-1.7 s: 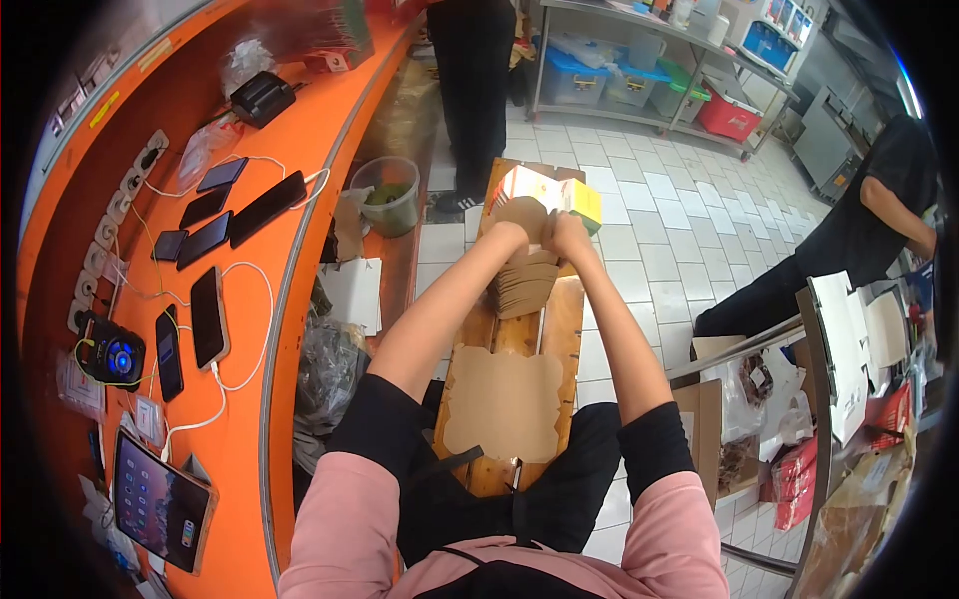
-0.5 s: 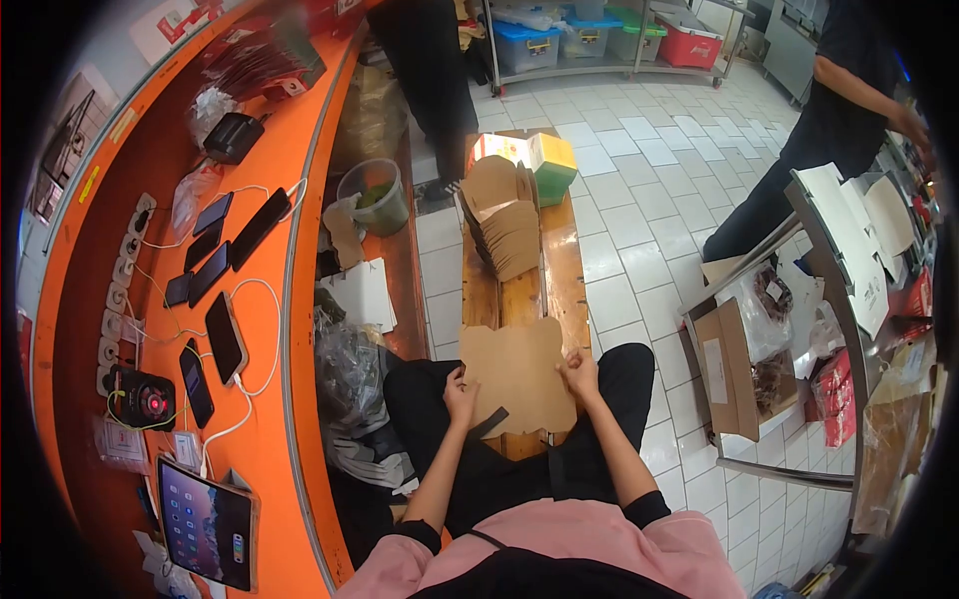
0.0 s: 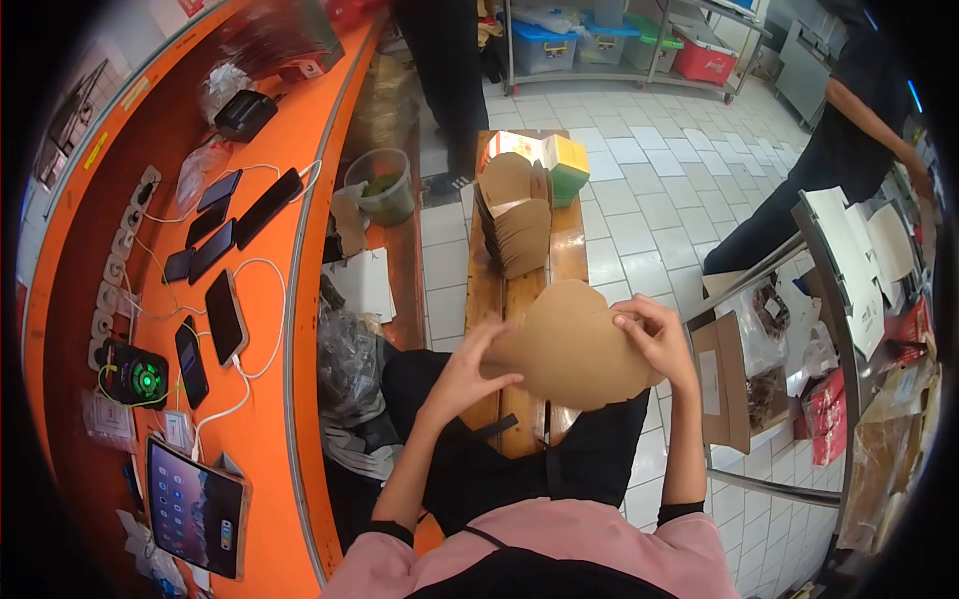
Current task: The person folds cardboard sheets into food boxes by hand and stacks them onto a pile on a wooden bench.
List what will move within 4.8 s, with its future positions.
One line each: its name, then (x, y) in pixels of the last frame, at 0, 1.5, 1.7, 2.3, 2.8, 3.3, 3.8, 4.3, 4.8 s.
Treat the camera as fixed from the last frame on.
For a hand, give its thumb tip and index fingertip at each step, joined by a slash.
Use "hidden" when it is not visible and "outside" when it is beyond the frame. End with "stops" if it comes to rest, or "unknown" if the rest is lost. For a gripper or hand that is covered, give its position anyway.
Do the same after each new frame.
brown cardboard food box: (571, 346) (497, 502) (484, 506) (526, 447) (507, 412) (513, 417) (571, 385) (554, 360) (543, 399)
left hand: (520, 376)/(505, 326) (502, 438)/(526, 427) (499, 437)/(522, 426) (527, 411)/(534, 398) (507, 399)/(520, 391) (522, 404)/(537, 397) (548, 417)/(554, 394) (535, 409)/(534, 391) (543, 437)/(539, 420)
right hand: (619, 318)/(616, 310) (569, 425)/(574, 408) (568, 434)/(557, 419) (582, 415)/(558, 403) (567, 389)/(565, 369) (551, 416)/(537, 405) (614, 355)/(605, 361) (552, 398)/(550, 365) (569, 432)/(565, 426)

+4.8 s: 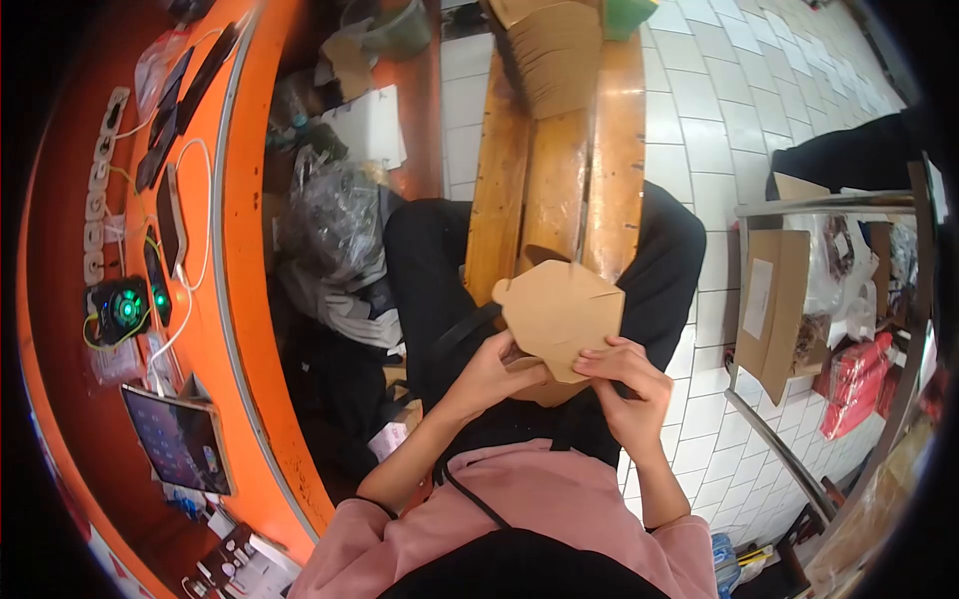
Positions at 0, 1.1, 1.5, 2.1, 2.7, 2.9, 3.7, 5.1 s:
brown cardboard food box: (560, 322) (549, 354) (518, 397) (518, 360) (526, 344) (515, 372) (468, 345) (525, 351)
left hand: (554, 368)/(554, 335) (482, 336)/(543, 331) (498, 346)/(541, 359) (533, 389)/(526, 367) (528, 372)/(531, 352) (509, 375)/(519, 350) (358, 287)/(434, 276) (490, 365)/(500, 316)
right hand: (592, 370)/(586, 365) (602, 377)/(597, 375) (563, 460)/(553, 444) (562, 394)/(583, 392) (574, 398)/(599, 389) (571, 417)/(591, 385) (527, 382)/(538, 279) (524, 361)/(517, 319)

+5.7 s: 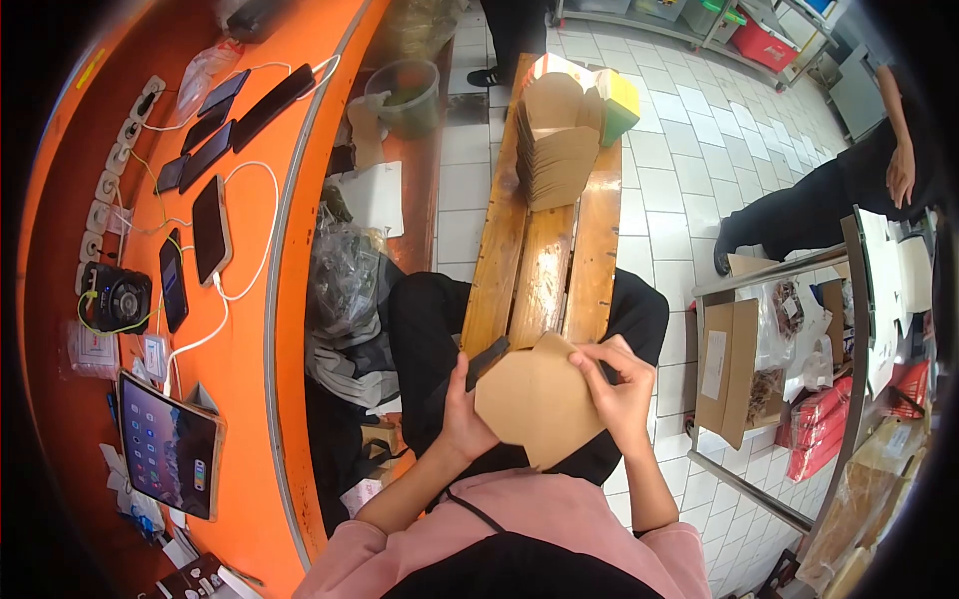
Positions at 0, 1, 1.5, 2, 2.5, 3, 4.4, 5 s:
brown cardboard food box: (539, 401) (528, 401) (498, 400) (499, 419) (549, 352) (515, 379) (503, 359) (496, 362)
left hand: (463, 356)/(531, 357) (524, 380)/(526, 357) (507, 379)/(510, 362) (510, 412)/(522, 387) (514, 399)/(522, 364) (524, 376)/(515, 368) (500, 364)/(510, 340) (497, 365)/(504, 341)
right hand: (576, 359)/(579, 348) (581, 396)/(550, 367) (558, 399)/(538, 389) (544, 409)/(539, 396) (601, 320)/(597, 294) (545, 374)/(536, 355) (551, 367)/(573, 371) (535, 383)/(553, 374)

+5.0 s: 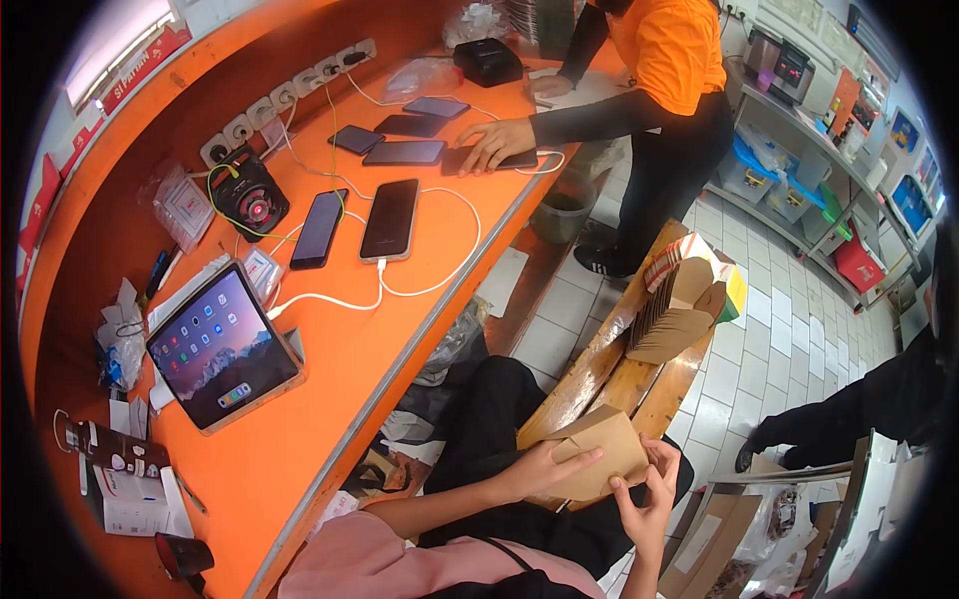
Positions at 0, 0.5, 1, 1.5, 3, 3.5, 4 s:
brown cardboard food box: (593, 454) (588, 467) (597, 473) (614, 453) (599, 425) (622, 425) (619, 451)
left hand: (599, 455)/(602, 442) (593, 460)/(603, 453) (604, 454)/(616, 455) (594, 439)/(609, 440) (560, 476)/(579, 429) (564, 472)/(580, 420) (534, 459)/(589, 439)
right hand: (614, 478)/(628, 478) (603, 493)/(637, 449) (606, 505)/(631, 445) (629, 481)/(651, 428) (595, 505)/(643, 418) (599, 486)/(636, 440) (591, 492)/(616, 462)

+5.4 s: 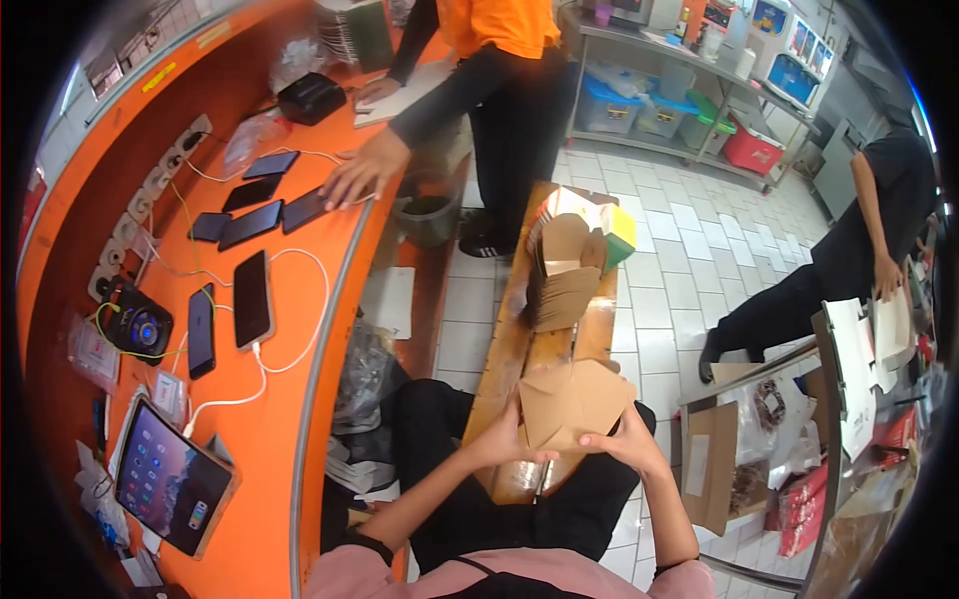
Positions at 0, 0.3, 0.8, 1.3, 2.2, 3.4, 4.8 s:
brown cardboard food box: (572, 406) (611, 330) (572, 233) (562, 231) (570, 235) (564, 255) (569, 259)
left hand: (558, 459)/(538, 375) (580, 395)/(561, 299) (546, 252)/(534, 232) (532, 258)/(520, 231) (534, 248)/(534, 225) (566, 284)/(531, 221) (470, 405)/(463, 401)
right hand: (576, 440)/(595, 384) (617, 364)/(642, 304) (566, 247)/(597, 203) (542, 203)/(582, 210) (606, 256)/(598, 244) (568, 280)/(559, 271) (528, 429)/(523, 419)

